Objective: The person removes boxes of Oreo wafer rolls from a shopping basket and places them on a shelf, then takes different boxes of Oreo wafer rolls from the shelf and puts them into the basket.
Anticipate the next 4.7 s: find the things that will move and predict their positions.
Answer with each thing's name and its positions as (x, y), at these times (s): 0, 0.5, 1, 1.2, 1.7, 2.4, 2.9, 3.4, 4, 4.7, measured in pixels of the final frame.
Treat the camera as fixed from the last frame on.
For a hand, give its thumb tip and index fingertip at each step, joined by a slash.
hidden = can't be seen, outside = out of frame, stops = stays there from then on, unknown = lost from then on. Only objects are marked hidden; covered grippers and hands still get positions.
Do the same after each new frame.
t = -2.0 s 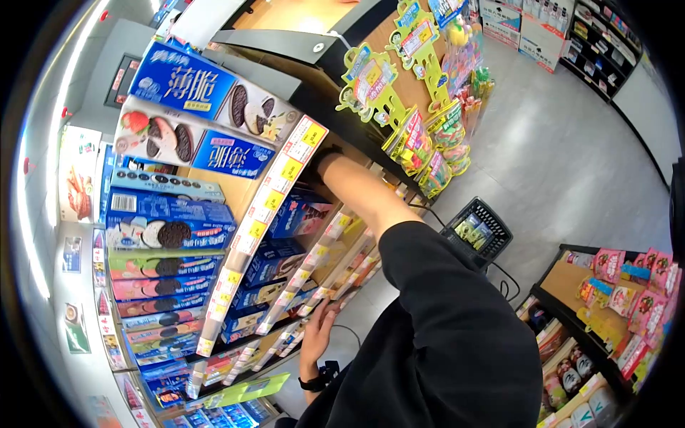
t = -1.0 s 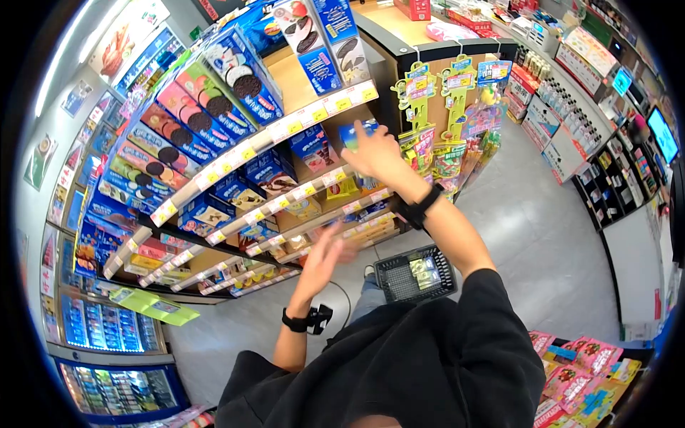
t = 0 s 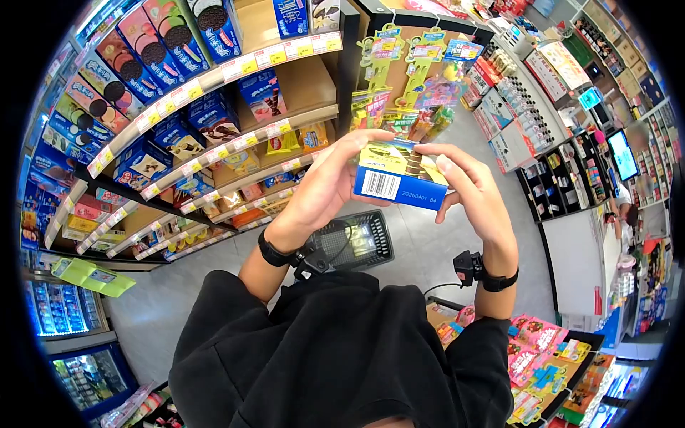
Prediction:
blue and green Oreo wafer roll box: (401, 174) (381, 155) (329, 123) (312, 111) (299, 80) (301, 74) stops
left hand: (358, 135)/(390, 137) (342, 128)/(363, 112) (318, 134)/(308, 113) (311, 124)/(303, 108) (297, 168)/(299, 157) (301, 166)/(304, 157) (316, 179)/(322, 173) (343, 208)/(346, 206) (353, 238)/(351, 238) (360, 231)/(360, 233)
right hand: (439, 158)/(419, 153) (413, 145)/(401, 127) (350, 112)/(337, 85) (317, 100)/(305, 82) (309, 69)/(303, 61) (317, 78)/(302, 58) (351, 117)/(341, 94) (371, 210)/(366, 205) (363, 248)/(369, 250) (370, 238)/(371, 251)

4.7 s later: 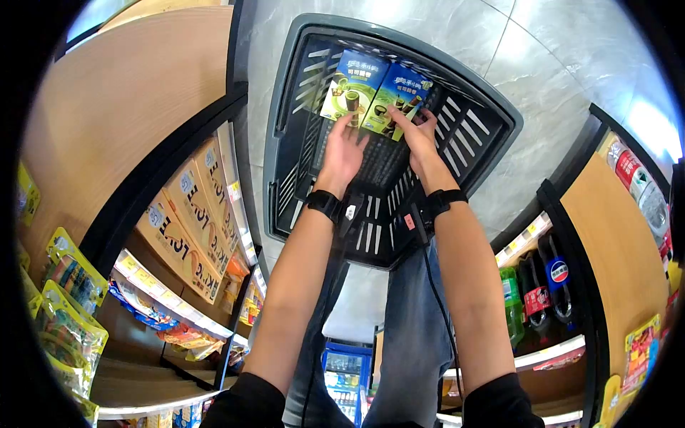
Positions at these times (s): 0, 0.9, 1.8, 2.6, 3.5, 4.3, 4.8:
right hand: (390, 108)/(422, 111) (384, 124)/(430, 116) unknown

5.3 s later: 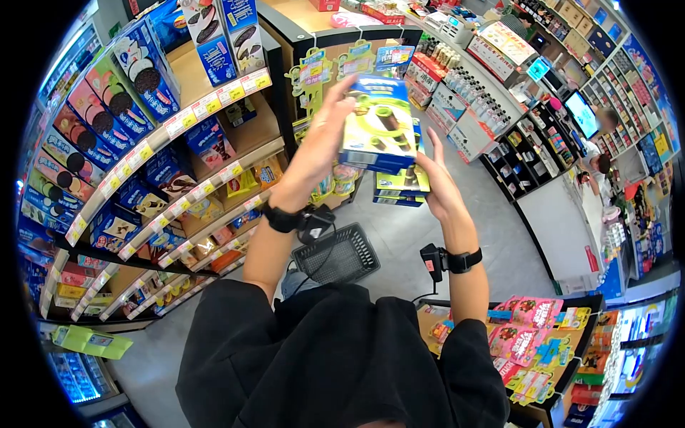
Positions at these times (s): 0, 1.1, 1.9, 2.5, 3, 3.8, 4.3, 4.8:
blue and green Oreo wafer roll box: (241, 111) (241, 111) (248, 115) (245, 121) (257, 137) (303, 147) (317, 152) (332, 148)
stack of blue and green Oreo wafer roll boxes: (385, 137) (360, 160) (419, 174) (421, 179) (401, 178) (401, 158) (391, 146) (404, 147)
left hand: (352, 99)/(360, 81) (337, 146)/(335, 129) (259, 110)/(249, 105) (267, 109)/(245, 110) (277, 145)/(250, 133) (330, 192)/(281, 157) (343, 198)/(315, 147) (355, 204)/(315, 141)
right hand: (415, 151)/(428, 132) (391, 153)/(360, 151) (471, 184)/(436, 158) (472, 190)/(437, 165) (456, 182)/(416, 162) (457, 171)/(408, 145) (448, 153)/(397, 130) (465, 160)/(417, 132)

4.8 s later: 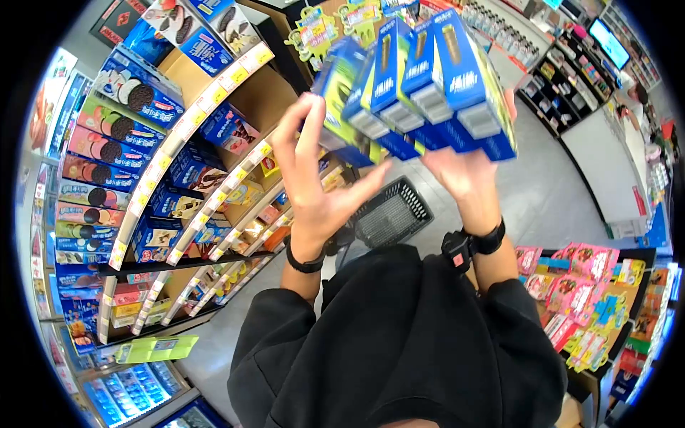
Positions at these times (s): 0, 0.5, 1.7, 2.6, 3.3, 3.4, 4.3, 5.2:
blue and green Oreo wafer roll box: (345, 105) (321, 174) (273, 163) hidden hidden hidden hidden hidden
stack of blue and green Oreo wafer roll boxes: (433, 88) (378, 150) (295, 136) (277, 110) (272, 105) (270, 105) (265, 100) (265, 100)
left hand: (388, 164)/(321, 101) (312, 187)/(309, 134) (261, 152)/(267, 143) (255, 125)/(249, 115) (248, 111)/(240, 106) (248, 111)/(240, 103) (277, 120)/(238, 101) (261, 100)/(241, 92)
right hand: (507, 94)/(444, 68) (423, 141)/(374, 143) (315, 114)/(300, 131) (286, 92)/(280, 108) (279, 96)/(280, 92) (276, 100)/(278, 87) (263, 118)/(269, 73) (249, 96)/(265, 77)

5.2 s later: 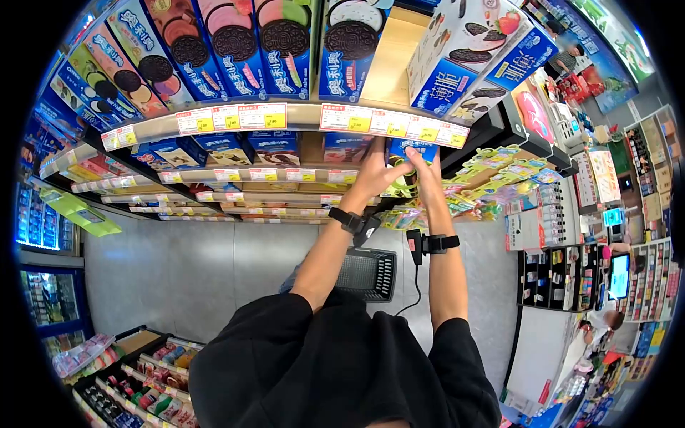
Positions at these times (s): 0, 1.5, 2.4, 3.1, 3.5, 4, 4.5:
stack of blue and green Oreo wafer roll boxes: (410, 163) (406, 157) (407, 169) (406, 224) (385, 262) (371, 299) (393, 291)
left hand: (411, 164)/(395, 128) (412, 161)/(391, 126) (406, 184)/(387, 142) (373, 256)/(372, 219) (363, 291)/(360, 258) (365, 309)/(370, 286) (392, 308)/(385, 255)
right hand: (407, 149)/(421, 135) (413, 137)/(423, 128) (411, 162)/(432, 142) (396, 267)/(449, 223) (379, 288)/(418, 256) (374, 302)/(403, 281) (395, 299)/(408, 273)

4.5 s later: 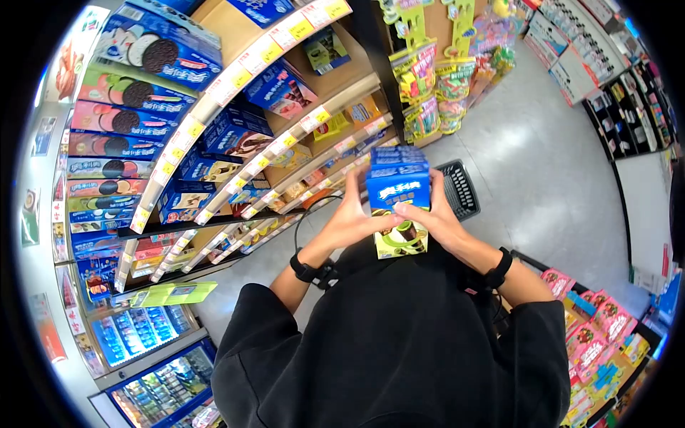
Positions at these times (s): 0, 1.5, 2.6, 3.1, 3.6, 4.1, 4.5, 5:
blue and green Oreo wafer roll box: (326, 50) (333, 62) (263, 190) (224, 211) (221, 206) (226, 201) (229, 201) (233, 199)
stack of blue and green Oreo wafer roll boxes: (399, 198) (431, 133) (331, 248) (263, 264) (260, 256) (262, 253) (265, 255) (270, 254)
left hand: (402, 219)/(372, 163) (337, 82)/(311, 65) (265, 237)/(274, 178) (236, 247)/(246, 189) (232, 241)/(242, 185) (234, 240)/(247, 181) (237, 240)/(250, 184) (240, 237)/(253, 185)
right hand: (398, 206)/(418, 169) (477, 125)/(446, 118) (387, 297)/(346, 207) (307, 47)/(305, 46) unknown

